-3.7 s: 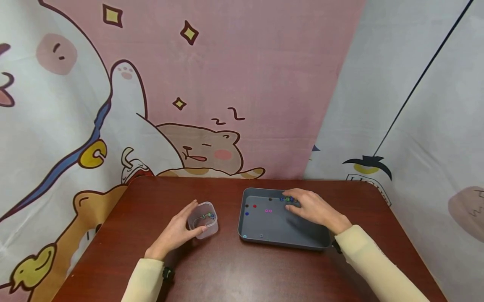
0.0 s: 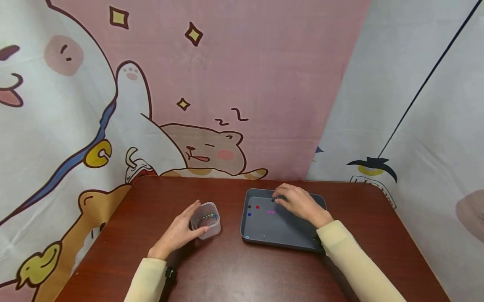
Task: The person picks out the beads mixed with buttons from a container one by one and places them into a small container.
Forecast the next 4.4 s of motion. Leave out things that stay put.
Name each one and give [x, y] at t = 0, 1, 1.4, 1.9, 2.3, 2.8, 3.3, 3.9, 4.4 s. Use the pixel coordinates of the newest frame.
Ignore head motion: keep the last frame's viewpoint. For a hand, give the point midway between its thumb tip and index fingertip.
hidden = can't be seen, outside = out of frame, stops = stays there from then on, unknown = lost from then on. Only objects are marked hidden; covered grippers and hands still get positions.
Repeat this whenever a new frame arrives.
blue glass bead: [275, 199] [251, 201] [239, 204] [224, 209] [217, 213] [213, 215] [213, 217] stops
right hand: [279, 201] [256, 202] [242, 205] [227, 211] [221, 214] [217, 217] [216, 218] [232, 210] [264, 198]

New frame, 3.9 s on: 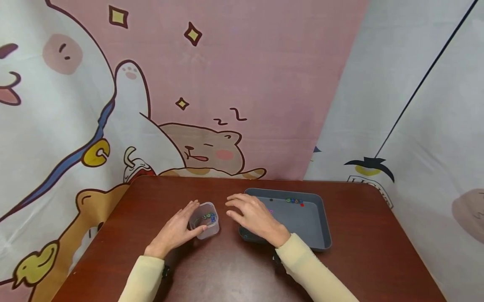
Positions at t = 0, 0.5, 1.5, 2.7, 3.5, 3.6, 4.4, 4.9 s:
right hand: [231, 210] [262, 198] [288, 191] [291, 202] [289, 205] [289, 206] [289, 208] [288, 204]

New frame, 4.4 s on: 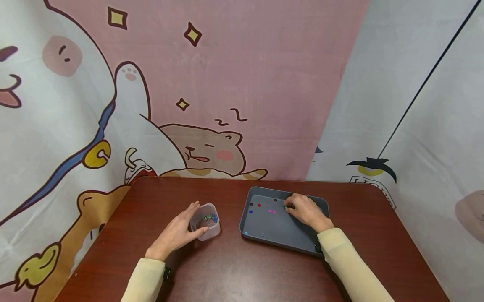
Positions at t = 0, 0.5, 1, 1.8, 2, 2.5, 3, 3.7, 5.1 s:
green glass bead: [287, 206] [285, 202] [281, 198] [252, 203] [246, 204] [227, 207] [213, 212] [213, 214] [207, 218]
right hand: [290, 209] [290, 205] [284, 201] [256, 204] [249, 205] [231, 209] [217, 212] [217, 217] [247, 203]

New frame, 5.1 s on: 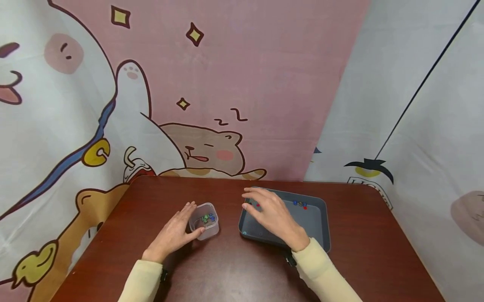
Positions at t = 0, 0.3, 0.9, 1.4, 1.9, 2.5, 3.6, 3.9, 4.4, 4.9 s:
right hand: [247, 202] [267, 202] [297, 203] [299, 206] [299, 206] [299, 207] [300, 209] [300, 210] [301, 209] [302, 200]

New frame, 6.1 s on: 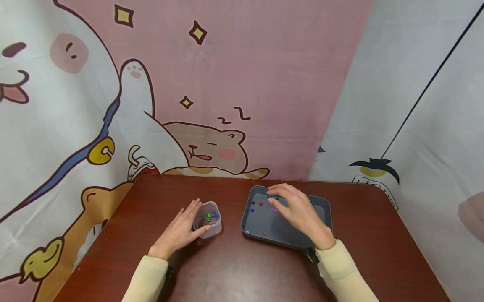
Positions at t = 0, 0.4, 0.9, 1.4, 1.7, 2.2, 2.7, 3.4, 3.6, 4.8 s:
blue glass bead: [270, 197] [245, 206] [223, 209] [216, 209] [215, 210] [214, 217] hidden hidden hidden hidden
right hand: [273, 199] [248, 207] [226, 210] [220, 210] [219, 211] [221, 210] [250, 207] [299, 203] [303, 203] [304, 205]

